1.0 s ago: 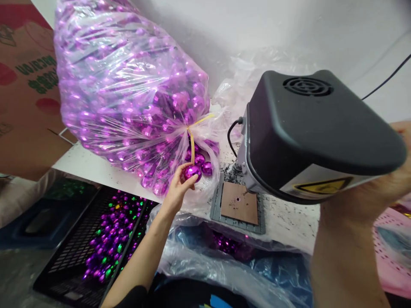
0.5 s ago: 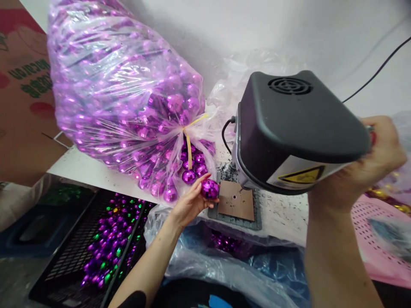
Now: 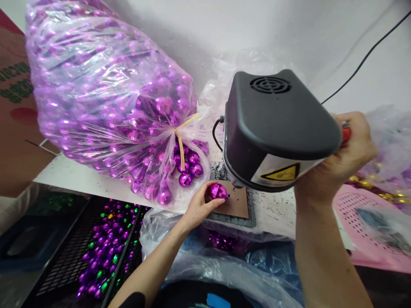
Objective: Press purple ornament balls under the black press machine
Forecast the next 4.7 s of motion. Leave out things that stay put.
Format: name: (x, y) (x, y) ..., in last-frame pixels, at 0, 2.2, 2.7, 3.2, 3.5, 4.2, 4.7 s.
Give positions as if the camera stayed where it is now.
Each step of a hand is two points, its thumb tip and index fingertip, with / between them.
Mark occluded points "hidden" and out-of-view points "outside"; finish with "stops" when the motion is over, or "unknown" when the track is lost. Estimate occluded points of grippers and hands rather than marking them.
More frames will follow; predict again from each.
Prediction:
purple ornament ball: (217, 192) (232, 194) (232, 195) (232, 195) (233, 200) hidden hidden
purple ornament ball: (186, 179) (186, 179) (186, 179) (186, 179) (186, 179) (189, 178) (213, 198)
red-handled press lever: (345, 133) (316, 222) (306, 221) (297, 219) (348, 133) (346, 133) (344, 133)
left hand: (224, 198)/(219, 184) (241, 200)/(237, 189) (241, 201)/(235, 188) (241, 202)/(235, 188) (239, 208)/(236, 191) (192, 181)/(189, 169) (216, 198)/(213, 189)
right hand: (330, 114)/(314, 135) (288, 205)/(293, 209) (289, 210)/(288, 198) (282, 203)/(283, 198) (338, 119)/(317, 139) (327, 115)/(317, 135) (332, 110)/(316, 133)

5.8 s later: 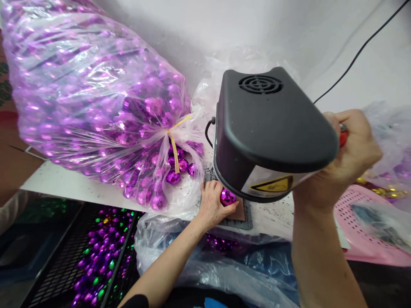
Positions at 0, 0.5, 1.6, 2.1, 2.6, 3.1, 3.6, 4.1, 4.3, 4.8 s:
purple ornament ball: (228, 197) (228, 197) (228, 197) (245, 232) hidden hidden hidden hidden hidden hidden
purple ornament ball: (173, 177) (173, 177) (173, 177) (173, 177) (174, 175) (208, 200) (221, 194) (228, 195) stops
red-handled press lever: (342, 136) (320, 221) (294, 223) (316, 182) (343, 130) (341, 132) (342, 134) (344, 128) (346, 129) (323, 184)
left hand: (236, 202)/(232, 192) (238, 203)/(232, 191) (235, 202)/(232, 191) (254, 250)/(245, 212) (186, 180)/(182, 171) (204, 190)/(213, 190) (227, 200)/(223, 188) (235, 203)/(234, 191) stops
right hand: (329, 113)/(307, 135) (294, 205)/(292, 205) (280, 210)/(276, 206) (322, 116)/(309, 134) (317, 117)/(306, 132) (317, 115)/(305, 132) (320, 114)/(305, 133) (320, 117)/(307, 133) (318, 118)/(308, 132) unknown

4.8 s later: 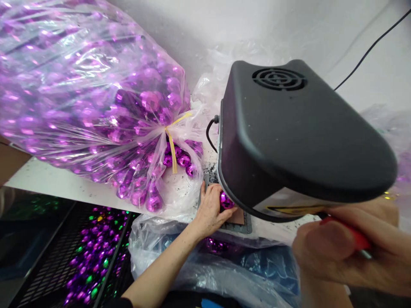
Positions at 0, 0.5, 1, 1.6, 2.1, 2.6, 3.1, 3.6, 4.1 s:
purple ornament ball: (226, 200) (225, 202) (225, 201) (226, 200) (231, 267) hidden hidden hidden hidden
purple ornament ball: (191, 171) (191, 171) (191, 171) (191, 171) (191, 171) (187, 170) (197, 202) (215, 199) (225, 200)
red-handled press lever: (340, 197) (314, 242) (303, 237) hidden hidden hidden (370, 139) (370, 144) (372, 143)
left hand: (236, 207)/(233, 193) (236, 208)/(233, 193) (235, 206)/(231, 190) (233, 206)/(230, 191) (217, 213)/(214, 198) (195, 176)/(189, 162) (193, 202)/(202, 186) (222, 206)/(217, 188) (231, 202)/(228, 189)

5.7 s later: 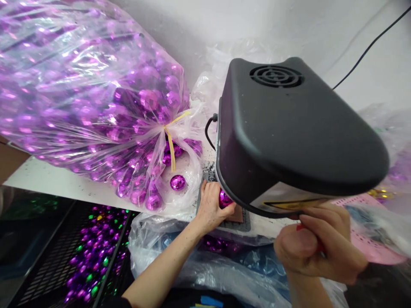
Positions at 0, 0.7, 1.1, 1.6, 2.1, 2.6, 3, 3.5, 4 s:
purple ornament ball: (225, 198) (226, 197) (228, 200) (242, 274) hidden hidden hidden hidden hidden
purple ornament ball: (177, 182) (177, 182) (177, 182) (177, 182) (174, 186) (203, 201) (214, 198) (227, 200) (228, 199)
red-handled press lever: (310, 237) (283, 223) (310, 201) (371, 151) (371, 147) (368, 136) (368, 138) (366, 140) (373, 142)
left hand: (235, 202)/(231, 194) (236, 204)/(229, 189) (234, 206)/(231, 190) (209, 214)/(214, 200) (183, 182)/(182, 170) (199, 192)/(206, 186) (223, 203)/(216, 183) (229, 204)/(229, 188) (233, 204)/(232, 194)
right hand: (288, 221)/(289, 222) (268, 212)/(267, 213) unknown

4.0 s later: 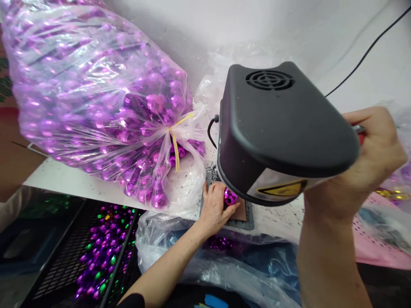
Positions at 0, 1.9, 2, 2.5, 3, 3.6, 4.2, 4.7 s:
purple ornament ball: (230, 196) (228, 196) (227, 203) (227, 267) hidden hidden hidden hidden
purple ornament ball: hidden hidden hidden hidden (188, 187) (178, 186) (209, 196) (224, 198)
red-handled press lever: (360, 136) (358, 208) (371, 169) (362, 158) (365, 156) (358, 150) (354, 133) (353, 135)
left hand: (236, 203)/(234, 192) (234, 202)/(232, 188) (234, 208)/(233, 192) (145, 188)/(127, 181) (159, 193)/(163, 183) (182, 191)/(180, 176) (207, 195)/(212, 183) (232, 201)/(228, 189)
right hand: (328, 119)/(314, 127) (302, 203)/(301, 197) (326, 169)/(313, 168) (340, 135)/(321, 144) (348, 127)/(321, 141) (326, 124)/(317, 137) (320, 115)/(313, 130) (321, 115)/(315, 130)

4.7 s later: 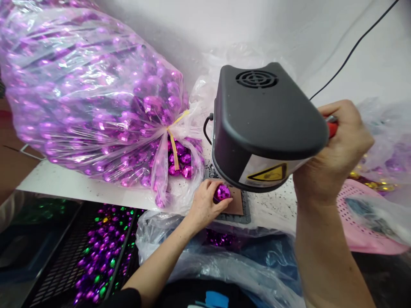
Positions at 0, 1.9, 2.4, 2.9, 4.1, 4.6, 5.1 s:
purple ornament ball: (187, 172) (187, 172) (187, 172) (187, 172) (221, 192) (227, 192) (226, 193)
red-handled press lever: (332, 127) (284, 216) (343, 143) (342, 148) (335, 127) (342, 135) (306, 220)
left hand: (230, 197)/(225, 185) (237, 199)/(230, 189) (231, 205)/(227, 191) (188, 178)/(193, 167) (227, 198)/(223, 184) (233, 199)/(232, 187) (233, 200)/(232, 184)
right hand: (304, 110)/(301, 124) (263, 202)/(269, 206) (333, 123)/(308, 139) (321, 124)/(307, 132) (310, 108)/(302, 127) (322, 113)/(304, 131) (274, 205)/(281, 203)

